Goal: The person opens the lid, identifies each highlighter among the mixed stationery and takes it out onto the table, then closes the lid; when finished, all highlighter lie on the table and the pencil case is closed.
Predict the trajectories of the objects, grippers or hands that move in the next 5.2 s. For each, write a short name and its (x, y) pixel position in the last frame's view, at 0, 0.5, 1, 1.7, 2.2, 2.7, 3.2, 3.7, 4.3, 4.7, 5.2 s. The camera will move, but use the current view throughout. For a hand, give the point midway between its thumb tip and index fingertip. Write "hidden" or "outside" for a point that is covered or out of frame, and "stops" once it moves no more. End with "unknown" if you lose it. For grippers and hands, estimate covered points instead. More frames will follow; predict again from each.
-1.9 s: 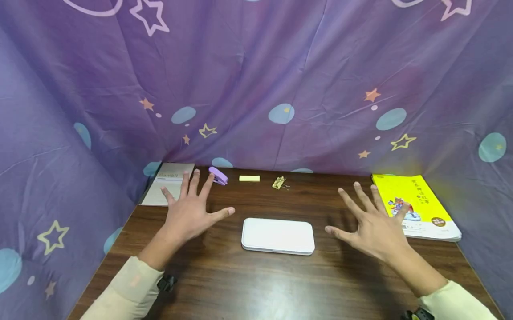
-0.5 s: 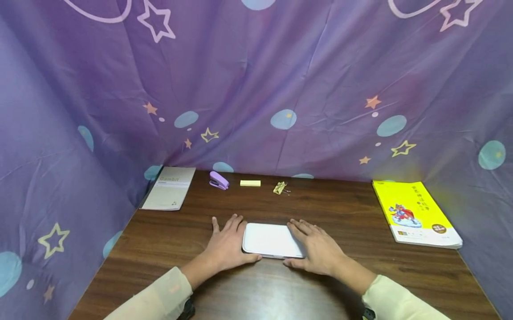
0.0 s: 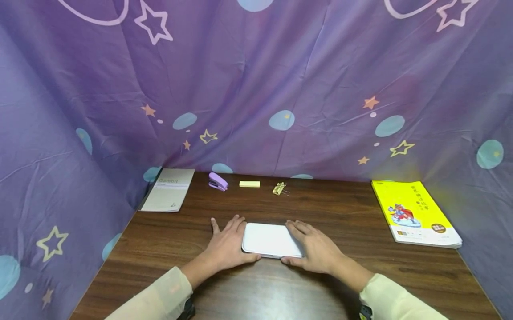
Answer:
white plastic pencil case: (274, 241) (275, 241) (276, 241) (276, 241) (276, 241) (278, 242) (279, 238) (279, 232) stops
right hand: (291, 237) (288, 239) (287, 239) (288, 238) (288, 236) (290, 230) (297, 215) (296, 218) (290, 229) stops

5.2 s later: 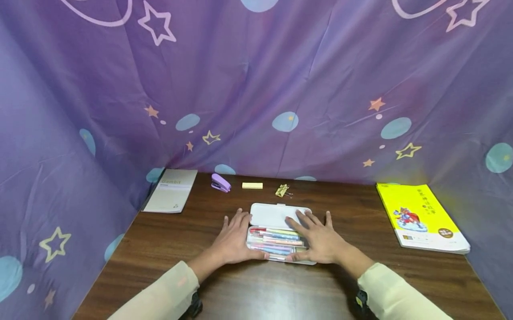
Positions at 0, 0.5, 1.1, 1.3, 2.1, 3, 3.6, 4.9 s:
peach-orange highlighter: hidden hidden hidden hidden (284, 235) (332, 229) (345, 230) (346, 229)
right hand: (293, 234) (293, 234) (287, 241) (287, 240) (296, 233) (338, 228) (349, 228) (310, 228)

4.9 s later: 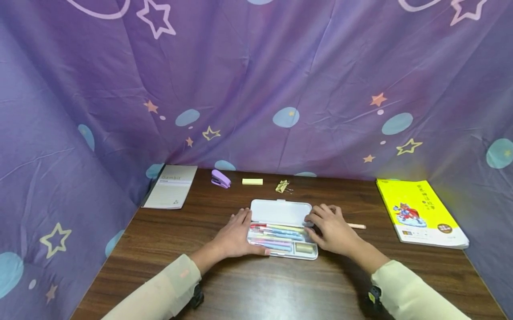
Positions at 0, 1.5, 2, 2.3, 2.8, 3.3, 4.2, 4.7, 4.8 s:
blue highlighter: hidden (277, 227) (279, 226) (285, 226) (310, 223) (336, 226) (345, 229) stops
right hand: (311, 224) (283, 231) (285, 226) (290, 225) (314, 222) (341, 226) (349, 227) stops

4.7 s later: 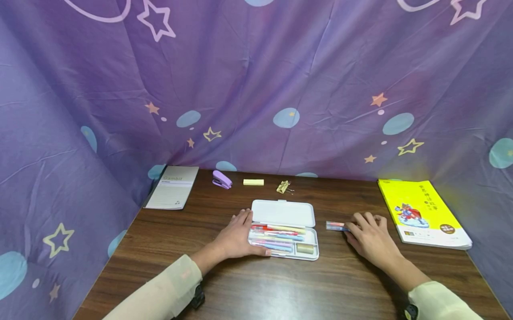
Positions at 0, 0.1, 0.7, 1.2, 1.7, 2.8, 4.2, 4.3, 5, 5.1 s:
yellow highlighter: (285, 228) (285, 228) (285, 228) (285, 228) (285, 228) (282, 226) (317, 222) (322, 222) (345, 231) (345, 231)
right hand: (350, 226) (350, 227) (335, 225) (305, 226) (291, 227) (292, 226) (325, 220) (328, 220) (351, 229) (352, 230)

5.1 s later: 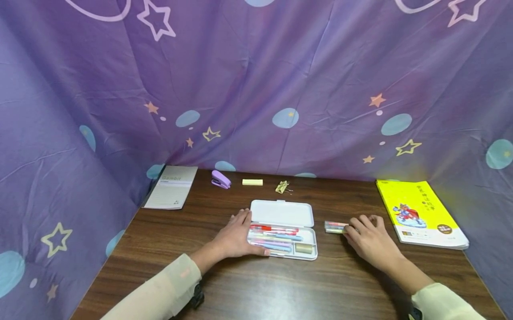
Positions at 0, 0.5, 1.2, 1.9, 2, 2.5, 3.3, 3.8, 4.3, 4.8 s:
light blue highlighter: (282, 236) (282, 236) (282, 236) (282, 236) (282, 236) (282, 236) (282, 236) (282, 236) (282, 236) (272, 233)
right hand: (351, 230) (350, 230) (348, 229) (316, 230) (312, 232) (304, 236) (295, 232) (287, 231) (282, 231) (275, 230)

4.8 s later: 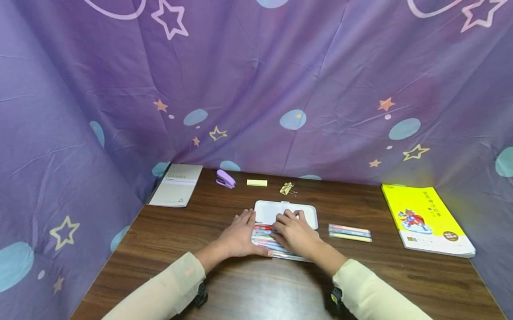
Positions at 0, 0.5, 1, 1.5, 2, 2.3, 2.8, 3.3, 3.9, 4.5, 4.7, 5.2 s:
light blue highlighter: (277, 234) (279, 230) (292, 227) (314, 228) (333, 233) (343, 235) (350, 240) stops
right hand: (279, 231) (283, 229) (298, 226) (321, 227) (339, 231) (350, 235) (356, 239) (356, 239) (356, 238) (342, 233) (332, 232) (308, 236)

